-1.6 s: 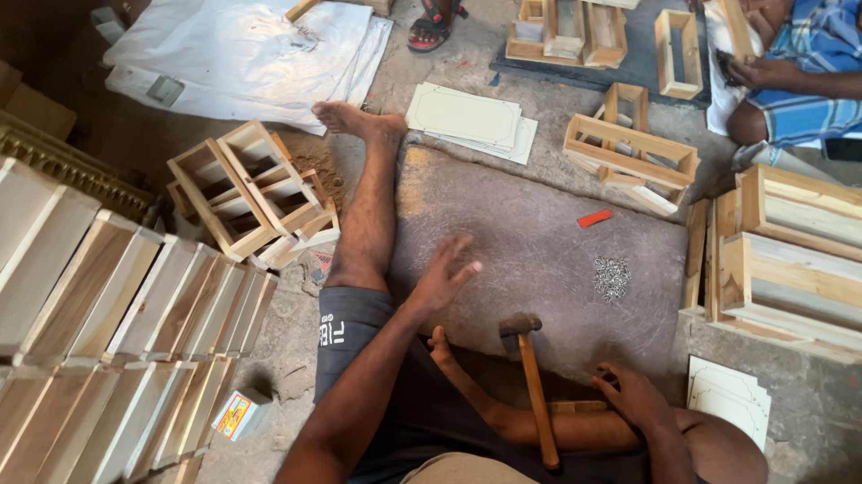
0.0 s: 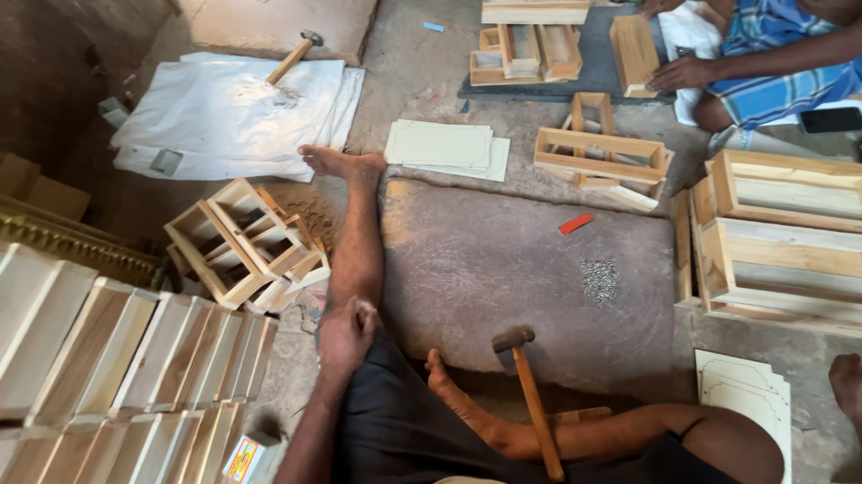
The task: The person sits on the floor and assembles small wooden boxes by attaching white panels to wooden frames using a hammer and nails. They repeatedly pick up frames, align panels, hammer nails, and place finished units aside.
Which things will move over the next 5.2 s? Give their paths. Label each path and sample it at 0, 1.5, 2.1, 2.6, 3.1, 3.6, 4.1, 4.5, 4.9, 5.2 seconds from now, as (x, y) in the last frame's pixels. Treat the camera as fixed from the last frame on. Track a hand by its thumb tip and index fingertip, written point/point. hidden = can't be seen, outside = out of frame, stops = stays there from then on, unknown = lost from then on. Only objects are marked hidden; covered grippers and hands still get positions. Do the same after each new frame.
left hand: (370, 312)/(360, 308) (377, 307)/(360, 293) (365, 296)/(315, 271) (361, 289)/(312, 265) (355, 299)/(314, 272) (366, 307)/(340, 278) (371, 312)/(365, 298) (367, 302)/(355, 281) (393, 283)/(357, 248) (408, 298)/(381, 258)

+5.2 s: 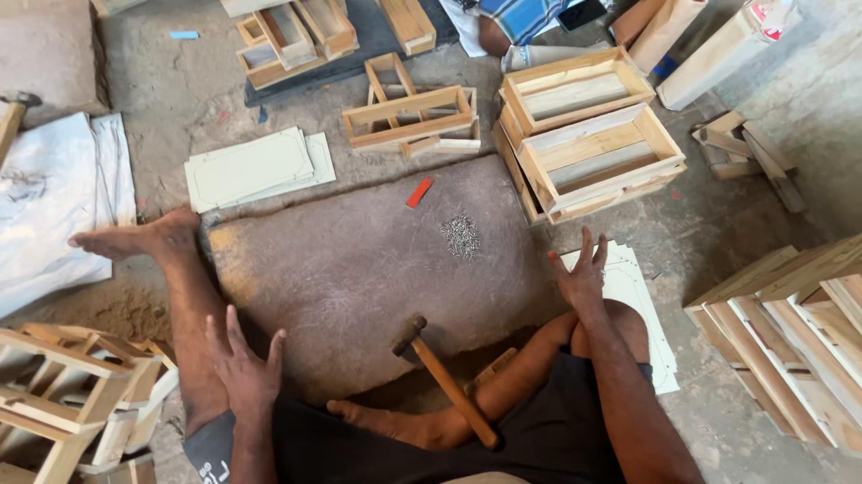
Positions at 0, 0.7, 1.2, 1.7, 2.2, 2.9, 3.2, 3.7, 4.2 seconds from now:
open wooden box frame: (599, 155) (599, 155) (599, 155) (599, 155) (599, 155) (599, 155) (599, 155) (599, 155) (551, 148)
left hand: (284, 334)/(229, 308) (299, 338)/(284, 318) (307, 350)/(303, 328) (308, 327)/(252, 289) (163, 287)/(204, 334) (345, 361)/(331, 356) (344, 360)/(333, 338) (334, 357)/(319, 335) (323, 357)/(307, 334)
right hand: (548, 254)/(585, 225) (534, 262)/(549, 251) (558, 230)/(595, 200) (513, 264)/(532, 230) (507, 262)/(515, 246) (520, 263)/(537, 237) (445, 257)/(492, 202) unknown

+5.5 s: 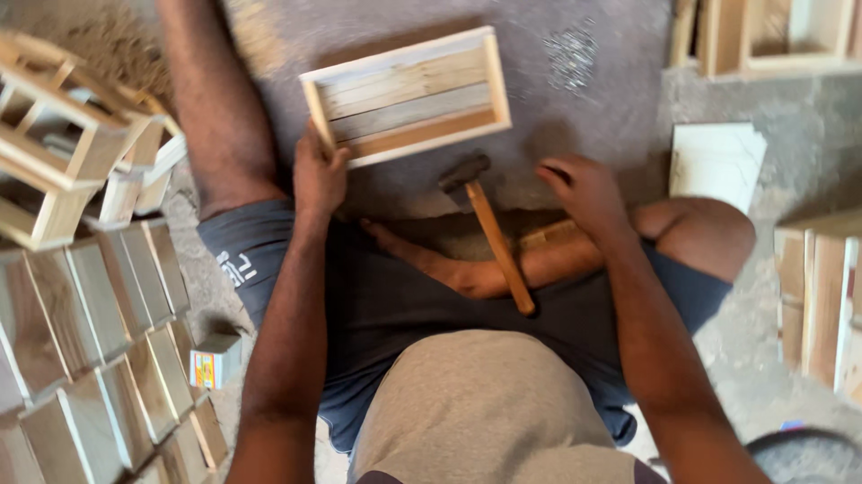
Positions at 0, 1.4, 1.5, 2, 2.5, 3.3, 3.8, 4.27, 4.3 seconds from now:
open wooden box frame: (404, 97) (423, 122) (423, 122) (423, 122) (403, 100) (391, 82) (395, 92) hidden hidden
white panel with black back: (711, 164) outside outside (417, 110) (364, 107) (437, 74) (449, 84) (425, 69) (430, 71)
left hand: (337, 150)/(309, 118) (297, 152)/(270, 127) (289, 148)/(265, 125) (306, 108)/(343, 93) (320, 159)/(315, 123) (325, 160)/(311, 121) (384, 112)/(355, 70) (431, 27)/(422, 7) (431, 27)/(423, 7)
right hand: (545, 176)/(548, 166) outside/(800, 276) outside/(835, 261) (500, 179)/(488, 89) (481, 140)/(480, 96) (474, 122)/(479, 98) (470, 124)/(471, 102) (475, 122)/(479, 98) (474, 123)/(479, 99)

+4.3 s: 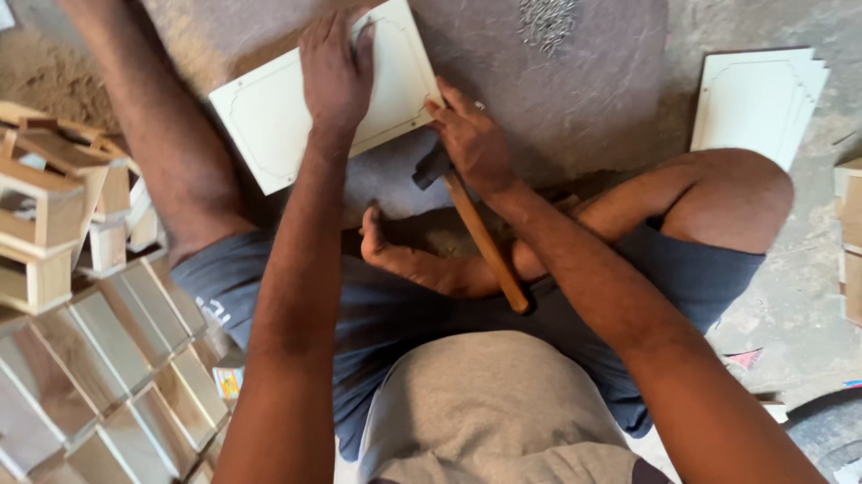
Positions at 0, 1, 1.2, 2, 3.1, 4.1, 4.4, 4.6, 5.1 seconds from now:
wooden-handled hammer: (474, 226) (474, 226) (474, 226) (465, 214) (482, 119) (480, 201) (473, 205) (476, 202) (478, 209)
open wooden box frame: hidden hidden hidden hidden (320, 106) (360, 96) (360, 94) stops
white panel with black back: (326, 95) (303, 108) (328, 100) (323, 124) (312, 102) (357, 90) (345, 90) stops
left hand: (373, 31)/(362, 11) (401, 82)/(404, 70) (361, 113)/(363, 104) (407, 118)/(401, 114) (391, 123)/(373, 54) (345, 169)/(287, 75) (460, 66)/(450, 31) (496, 16)/(494, 13) (355, 130)/(354, 117)
right hand: (431, 128)/(430, 102) (422, 142)/(409, 111) (431, 124)/(422, 98) (461, 222)/(473, 203) (487, 175)/(506, 171) (476, 228)/(491, 184) (471, 229)/(483, 185) (479, 224)/(489, 185) (474, 231)/(487, 188)

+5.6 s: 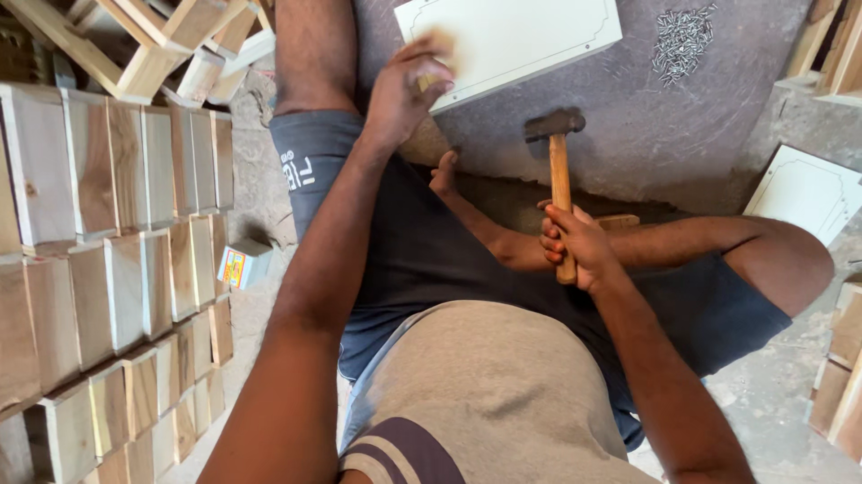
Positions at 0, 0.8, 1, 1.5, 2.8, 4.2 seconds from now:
wooden-handled hammer: (560, 188) (502, 132) (543, 154) (542, 93) (689, 169) (581, 192)
open wooden box frame: (509, 46) hidden hidden hidden (480, 37) (483, 55)
white panel with black back: (508, 36) (508, 36) (512, 55) hidden (482, 27) (479, 45)
left hand: (448, 85)/(446, 77) (453, 92)/(453, 85) (456, 111)/(449, 46) unknown
right hand: (554, 205)/(546, 204) (509, 171)/(521, 154) (537, 194)/(548, 172) (541, 152)/(553, 146) (639, 199)/(641, 203) (559, 220)/(560, 227)

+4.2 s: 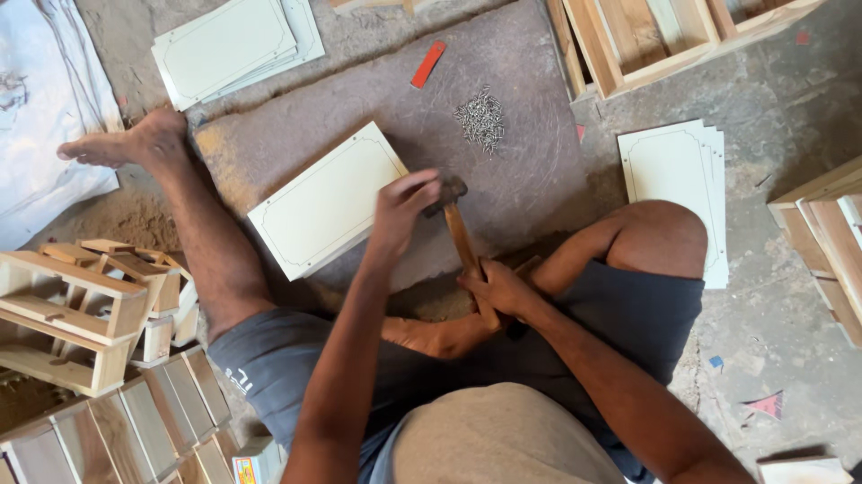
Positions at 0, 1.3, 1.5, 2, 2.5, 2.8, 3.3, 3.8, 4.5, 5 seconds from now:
wooden-handled hammer: (463, 246) (442, 205) (532, 225) (477, 252) (456, 240) (458, 240) (447, 240) (388, 237) (424, 242) (386, 245)
open wooden box frame: (331, 207) (331, 207) (328, 204) (334, 192) (341, 199) (341, 199) (341, 199) (341, 199) (340, 191) (332, 190)
left hand: (430, 186)/(434, 178) (394, 191)/(383, 174) (390, 197)/(367, 152) (414, 172)/(395, 134) (474, 140)/(470, 137) (415, 172)/(417, 164) (335, 230)/(332, 226) (341, 229)/(335, 222) (338, 236)/(306, 197) (333, 235)/(298, 194)
right hand: (457, 277)/(467, 279) (449, 238)/(460, 222) (467, 261)/(467, 239) (474, 274)/(487, 277) (456, 264)/(468, 268) (454, 260)/(466, 263) (450, 266)/(465, 262) (409, 269)/(414, 252) (409, 282)/(412, 272) (387, 269)/(382, 254)

